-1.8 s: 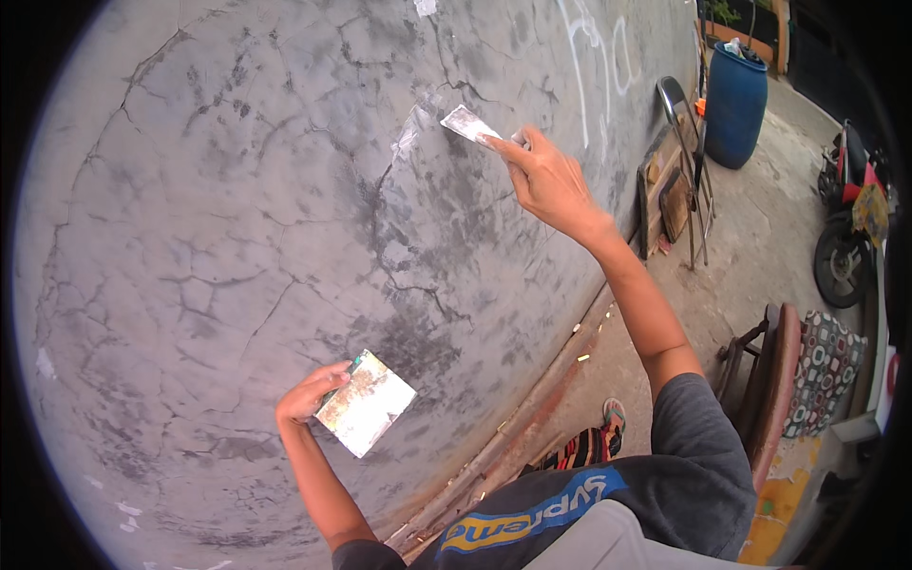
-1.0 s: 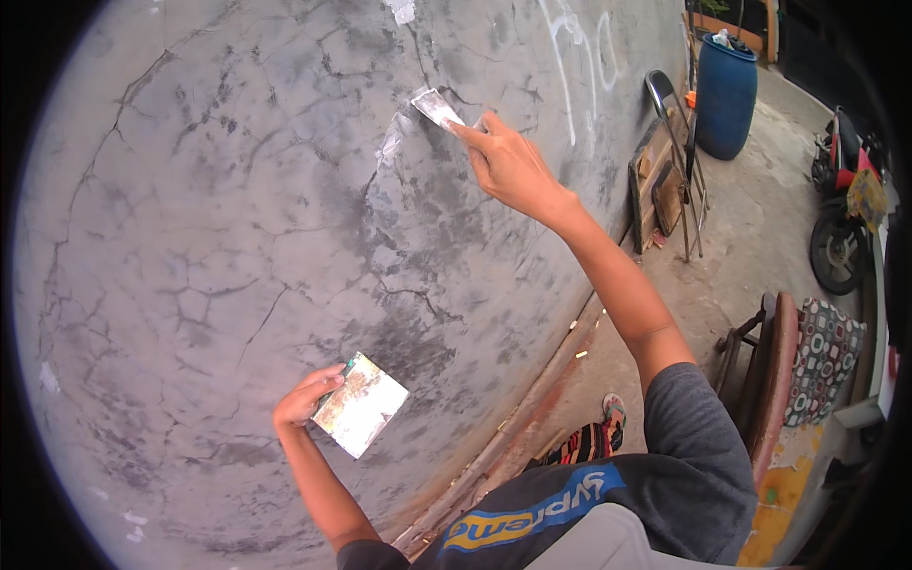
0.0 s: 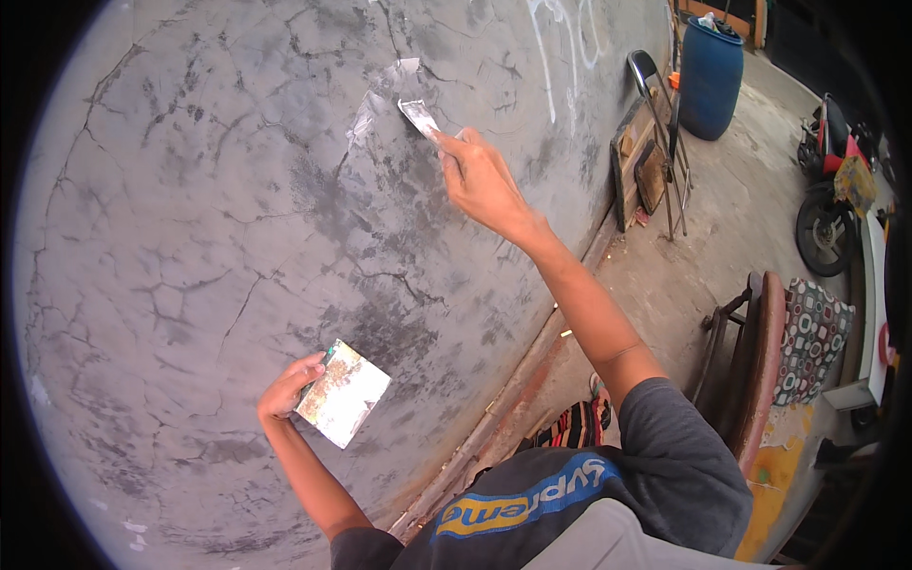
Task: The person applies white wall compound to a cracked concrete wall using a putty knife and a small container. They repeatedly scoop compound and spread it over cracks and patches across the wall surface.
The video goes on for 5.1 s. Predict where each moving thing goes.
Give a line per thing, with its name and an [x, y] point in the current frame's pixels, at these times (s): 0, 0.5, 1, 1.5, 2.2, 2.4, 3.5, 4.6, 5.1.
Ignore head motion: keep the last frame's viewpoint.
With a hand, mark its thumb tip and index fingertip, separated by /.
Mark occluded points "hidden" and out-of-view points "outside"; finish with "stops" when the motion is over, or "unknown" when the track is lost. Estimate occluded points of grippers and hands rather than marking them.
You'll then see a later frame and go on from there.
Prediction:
narrow metal putty knife: [428, 125] [440, 94] [444, 88] [458, 80] [463, 98] [448, 100] [474, 112] [477, 94] [471, 108]
wide rectangular scraper plate with white compound: [342, 393] [342, 394] [341, 396] [340, 397] [340, 400] [341, 400] [332, 400] [326, 400] [326, 405]
left hand: [322, 368]/[333, 359] [319, 369]/[328, 359] [319, 372]/[330, 362] [315, 370]/[327, 362] [316, 376]/[329, 366] [315, 375]/[328, 365] [307, 371]/[319, 362] [301, 373]/[311, 363] [301, 376]/[312, 368]
right hand: [446, 154]/[432, 130] [457, 119]/[445, 106] [455, 117]/[449, 96] [469, 106]/[462, 91] [469, 118]/[464, 100] [443, 132]/[442, 110] [486, 133]/[478, 114] [486, 115]/[477, 105] [469, 135]/[466, 116]

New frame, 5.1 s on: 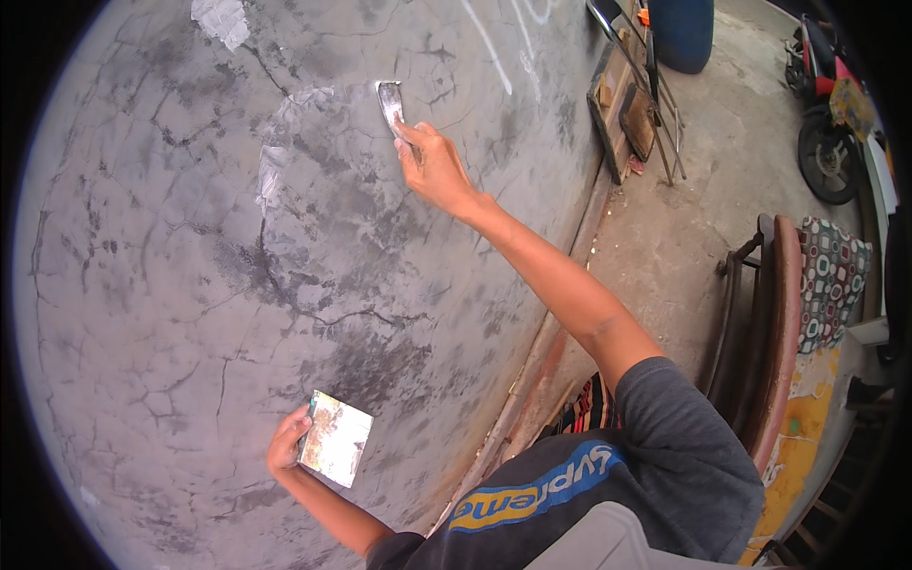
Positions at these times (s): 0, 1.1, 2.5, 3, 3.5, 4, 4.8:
narrow metal putty knife: [395, 115] [400, 83] [447, 98] [443, 138] [438, 160] [439, 147] [459, 143]
right hand: [400, 145]/[393, 125] [420, 100]/[412, 91] [460, 115]/[452, 98] [460, 155]/[450, 137] [441, 184]/[439, 162] [459, 169]/[447, 150] [474, 165]/[463, 147]

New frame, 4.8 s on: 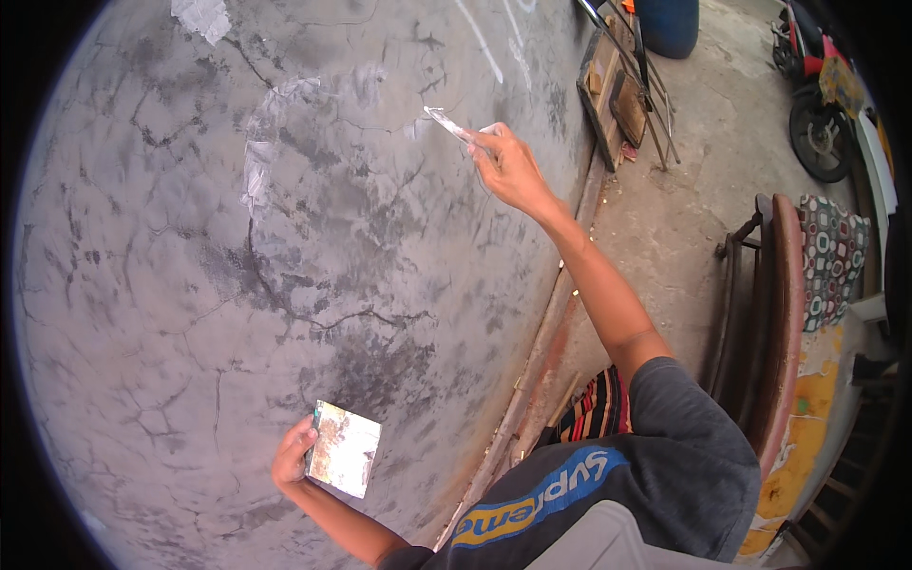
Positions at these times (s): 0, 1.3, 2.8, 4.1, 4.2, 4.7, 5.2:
narrow metal putty knife: [457, 131] [455, 128] [459, 150] [474, 119] [476, 132] [473, 129] [482, 126]
wide rectangular scraper plate with white compound: [343, 449] [344, 451] [335, 463] stops
left hand: [311, 432]/[321, 417] [310, 436]/[320, 420] [302, 447]/[317, 435] stops
right hand: [474, 153]/[462, 135] [468, 148]/[462, 132] [467, 172]/[461, 161] [495, 141]/[485, 126] [494, 150]/[484, 138] [482, 147]/[477, 136] [495, 145]/[485, 133]

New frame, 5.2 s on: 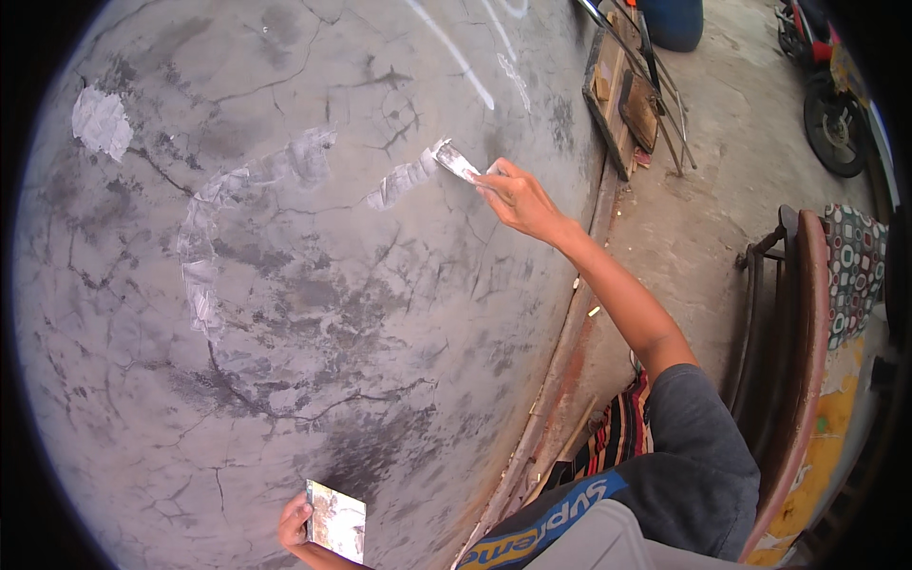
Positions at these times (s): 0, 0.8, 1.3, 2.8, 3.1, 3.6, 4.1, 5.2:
narrow metal putty knife: [465, 170] [495, 169] [468, 157] [467, 184] [455, 153] [468, 141] [458, 135] [483, 161]
right hand: [482, 191]/[468, 178] [515, 190]/[504, 172] [483, 168]/[469, 153] [482, 202]/[472, 185] [460, 176]/[460, 152] [483, 156]/[475, 144] [472, 157]/[466, 145] [509, 178]/[487, 158]

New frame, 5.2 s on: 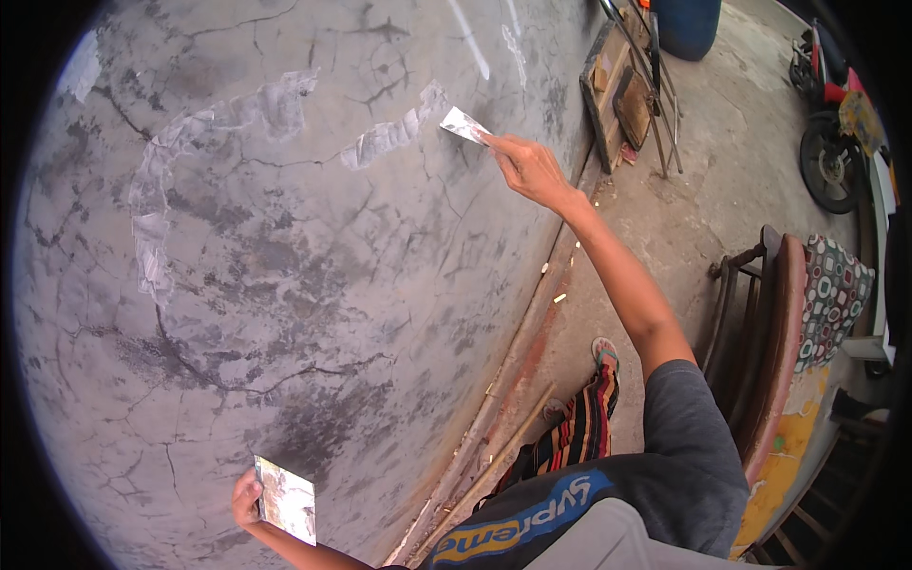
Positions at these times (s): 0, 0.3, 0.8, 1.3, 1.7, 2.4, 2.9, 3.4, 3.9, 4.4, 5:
narrow metal putty knife: [473, 131] [456, 121] [457, 151] [446, 131] [393, 176] [426, 373] [556, 382] [365, 175] [374, 159] [361, 166] [371, 149]
wide rectangular scraper plate with white compound: [286, 500] [283, 501] [289, 499] [295, 489] [298, 480] [307, 474] [434, 475] [450, 467] [432, 448] [454, 435] [459, 422]
left hand: [253, 490]/[262, 468] [251, 487]/[261, 470] [254, 485]/[266, 466] [259, 476]/[272, 454] [264, 468]/[272, 445] [271, 463]/[277, 440] [412, 486]/[419, 476] [424, 473]/[430, 459] [411, 449]/[420, 433] [427, 436]/[434, 420] [437, 425]/[445, 410]
right hand: [498, 153]/[478, 129] [483, 149]/[462, 127] [479, 170]/[466, 150] [466, 156]/[456, 137] [410, 205]/[410, 180] [449, 389]/[422, 366] [566, 381]/[546, 372] [375, 207]/[376, 174] [394, 188]/[395, 161] [387, 197]/[381, 163] [388, 192]/[386, 164]

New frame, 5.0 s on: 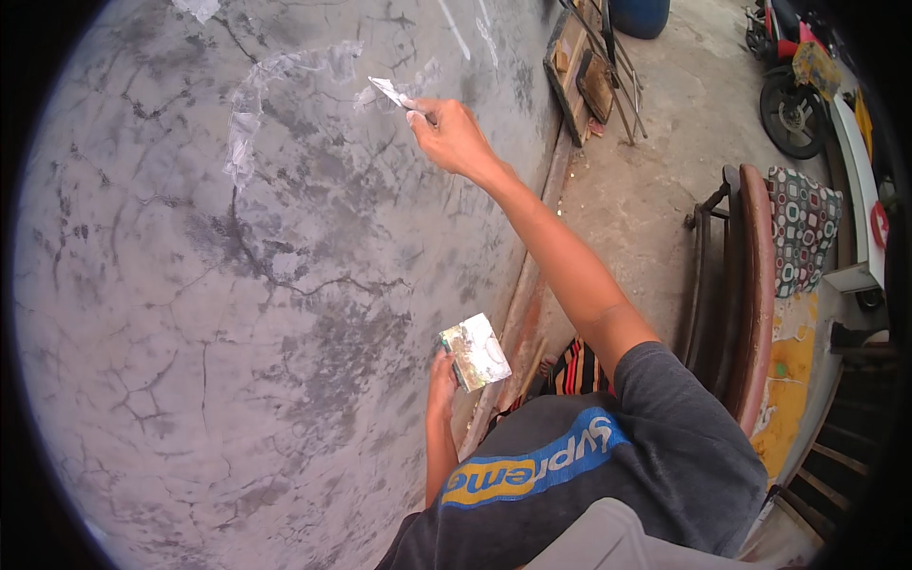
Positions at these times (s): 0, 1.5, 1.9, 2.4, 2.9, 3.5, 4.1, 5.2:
narrow metal putty knife: [398, 98] [386, 139] [399, 129] [383, 136] [394, 128] [405, 109] [401, 112] [389, 151]
right hand: [413, 125]/[406, 111] [398, 168]/[393, 151] [416, 146]/[409, 132] [394, 163]/[389, 142] [417, 148]/[406, 132] [425, 132]/[415, 115] [417, 133]/[410, 117] [409, 167]/[404, 149]

